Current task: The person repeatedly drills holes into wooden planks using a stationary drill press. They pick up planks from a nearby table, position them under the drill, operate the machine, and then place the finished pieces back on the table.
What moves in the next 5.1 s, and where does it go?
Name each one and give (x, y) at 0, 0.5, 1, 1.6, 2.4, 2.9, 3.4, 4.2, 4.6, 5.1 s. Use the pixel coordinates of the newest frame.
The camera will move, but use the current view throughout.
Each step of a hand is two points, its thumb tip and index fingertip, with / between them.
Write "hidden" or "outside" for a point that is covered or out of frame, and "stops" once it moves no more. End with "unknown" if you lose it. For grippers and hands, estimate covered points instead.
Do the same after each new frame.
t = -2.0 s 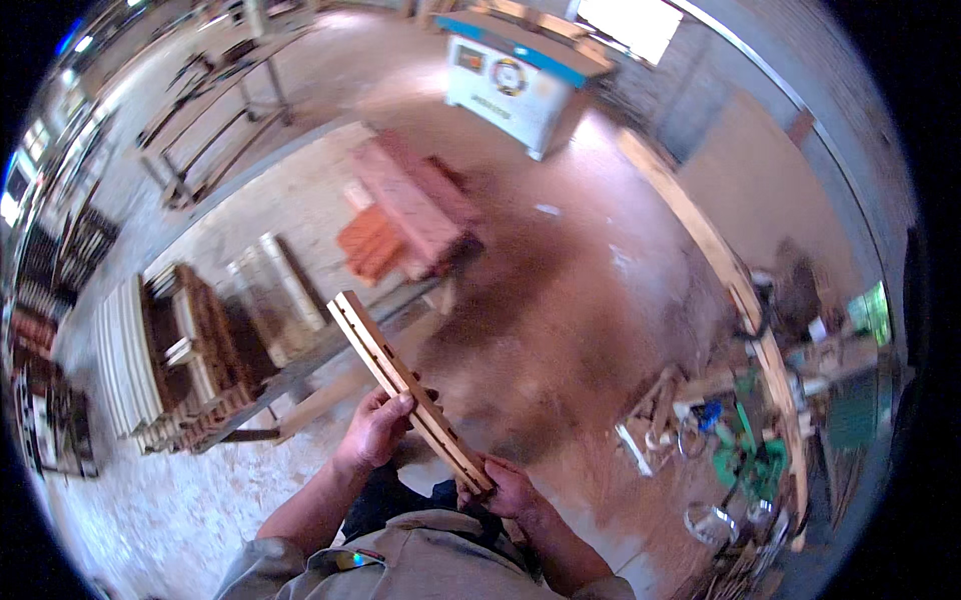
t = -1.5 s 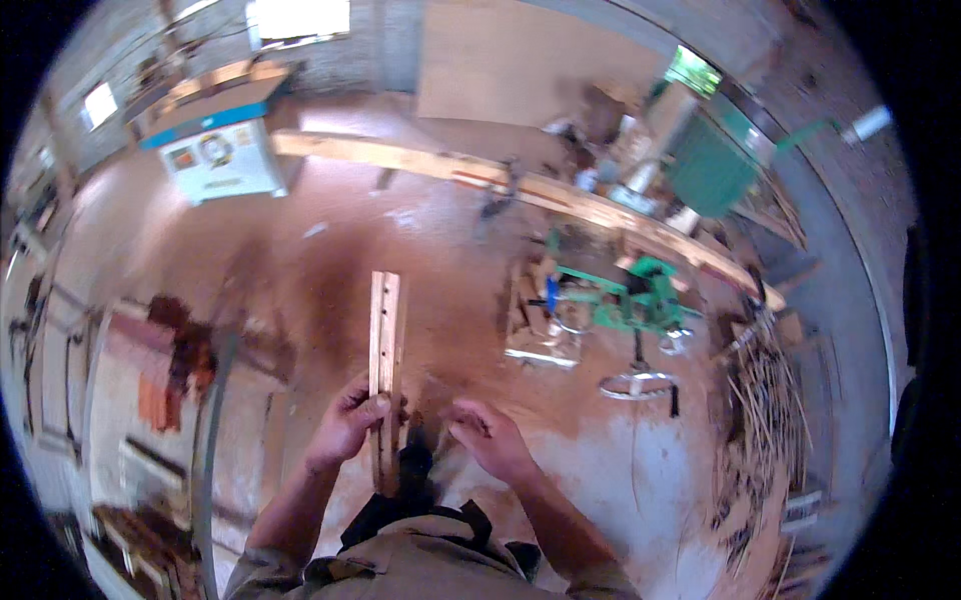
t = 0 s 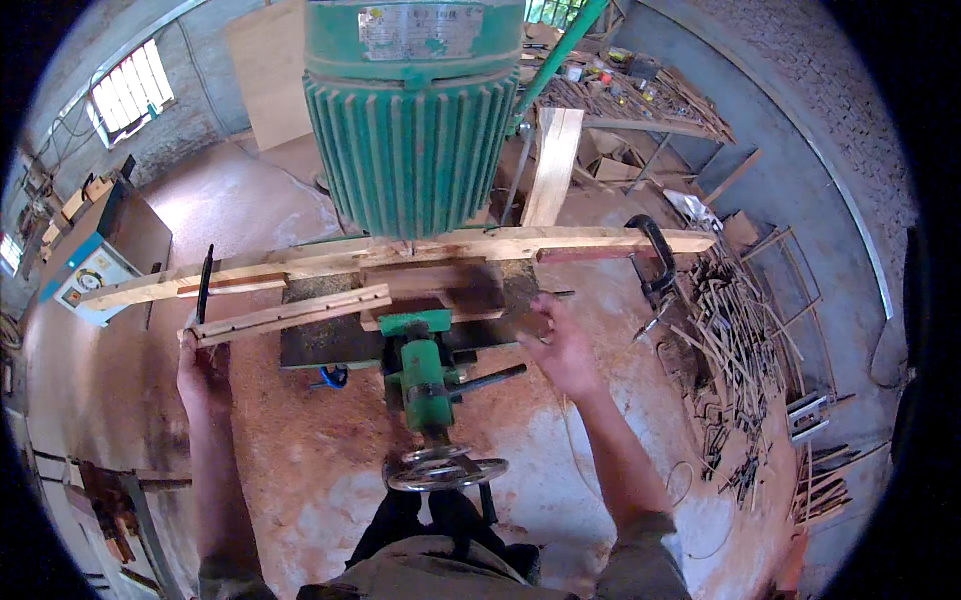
pair of drilled wooden slats: (291, 315) (295, 276) (349, 267) (367, 270) (381, 264) (369, 266) (373, 268) (368, 267) (364, 267) (374, 270)
green drill feed lever with white grip: (562, 48) (562, 48) (562, 48) (562, 48) (562, 48) (562, 48) (594, 88) (674, 225) (645, 265) (636, 279)
green ribbed drill motor head: (411, 112) (411, 112) (411, 112) (411, 112) (411, 112) (411, 112) (409, 120) (404, 135) (418, 142) (434, 136)
black vise clamp lever: (488, 379) (488, 379) (488, 379) (497, 391) (350, 382) stops
left hand: (182, 339)/(195, 329) (196, 287)/(208, 285) (248, 270)/(256, 273) (308, 278)/(311, 279) (303, 278)/(306, 278) (307, 275)/(311, 276) (305, 277)/(307, 277) stops
right hand: (517, 337)/(534, 297) (472, 319)/(466, 266) (476, 316)/(472, 269) (557, 360)/(547, 358) (354, 340)/(365, 330) unknown

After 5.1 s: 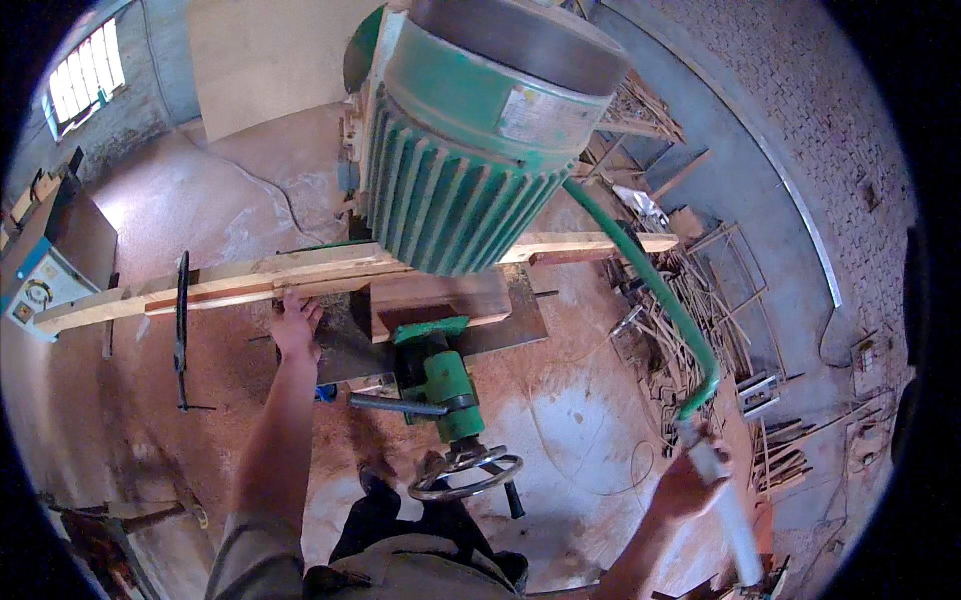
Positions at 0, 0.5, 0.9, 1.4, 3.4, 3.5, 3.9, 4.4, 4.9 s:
pair of drilled wooden slats: (372, 279) (357, 283) (364, 282) (439, 271) (458, 269) stops
green drill feed lever with white grip: (668, 300) (722, 2) (722, 2) (722, 2) hidden hidden (751, 234) (705, 290) (652, 304)
green ribbed drill motor head: (480, 150) (480, 124) (480, 124) (480, 124) hidden hidden (511, 146) (507, 152) (474, 150)
black vise clamp lever: (390, 403) (390, 403) (484, 392) (376, 407) stops
left hand: (287, 287)/(290, 287) (268, 292)/(265, 294) (270, 293)/(266, 298) (350, 279)/(340, 279) (315, 341)/(314, 338) stops
right hand: (732, 480)/(727, 453) (628, 261)/(605, 236) (511, 340)/(502, 363) (537, 304)/(530, 303) unknown

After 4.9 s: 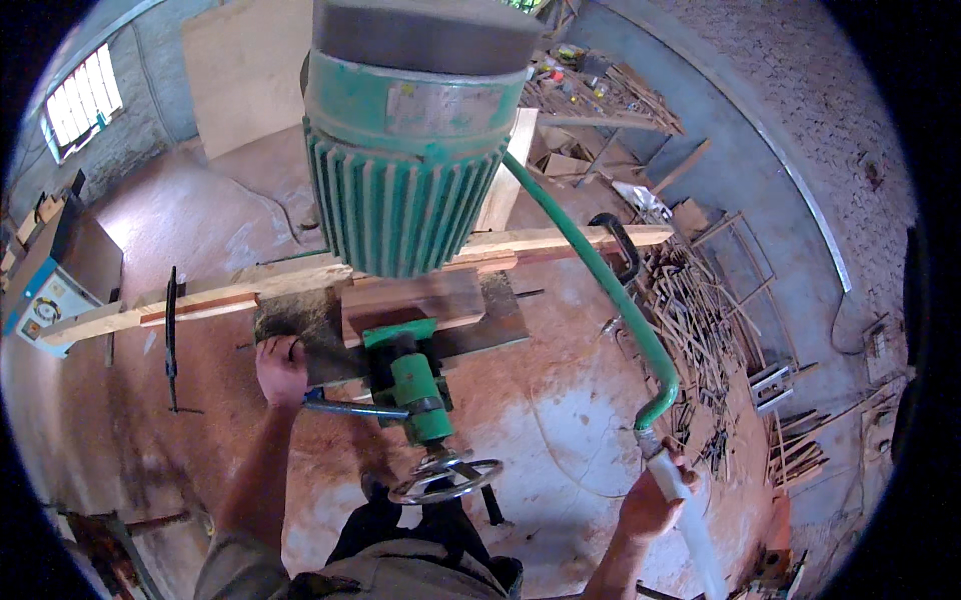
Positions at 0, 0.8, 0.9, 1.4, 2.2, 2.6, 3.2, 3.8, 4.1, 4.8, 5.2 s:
pair of drilled wooden slats: (438, 271) (439, 265) (427, 270) (436, 260) (275, 571) (235, 599) hidden hidden hidden hidden hidden
green drill feed lever with white grip: (619, 297) (616, 20) stops
green ribbed drill motor head: (411, 150) (408, 119) stops
left hand: (294, 347)/(292, 339) (414, 358)/(424, 337) (523, 385)/(498, 348) (452, 444)/(427, 400) (291, 595)/(228, 583) outside unknown
right hand: (684, 506)/(685, 476) (536, 262)/(526, 267) (516, 262)/(505, 269) (528, 242)/(513, 246) (351, 579)/(289, 528) (201, 540)/(203, 533) (194, 558)/(196, 556) (239, 562)/(248, 563) (237, 591)/(235, 583) (450, 564)/(447, 556) (589, 487)/(579, 483)

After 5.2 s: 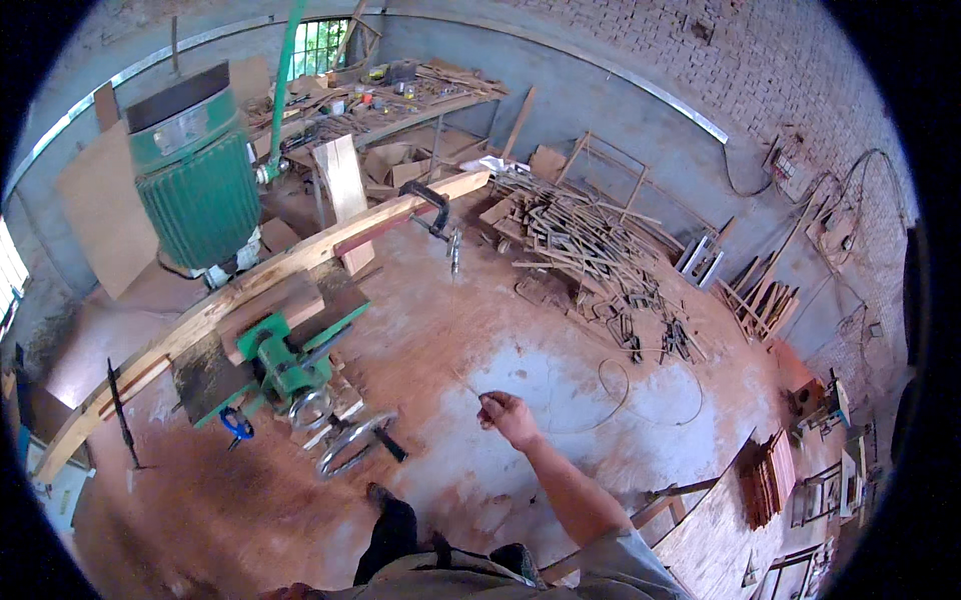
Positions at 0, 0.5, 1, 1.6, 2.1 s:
metal air blow gun: (455, 250) (455, 250) (453, 252) (376, 201) (389, 190)
shiny gold cigarette pack: hidden hidden (433, 407) (474, 401) (503, 417)
left hand: (340, 531)/(334, 518) (304, 438)/(296, 432) (415, 408)/(389, 417) (466, 410)/(443, 420) (506, 425)/(475, 436)
right hand: (485, 399)/(479, 402) (493, 264)/(493, 263) (455, 255)/(447, 257) (373, 215)/(374, 226) (381, 201)/(393, 209)

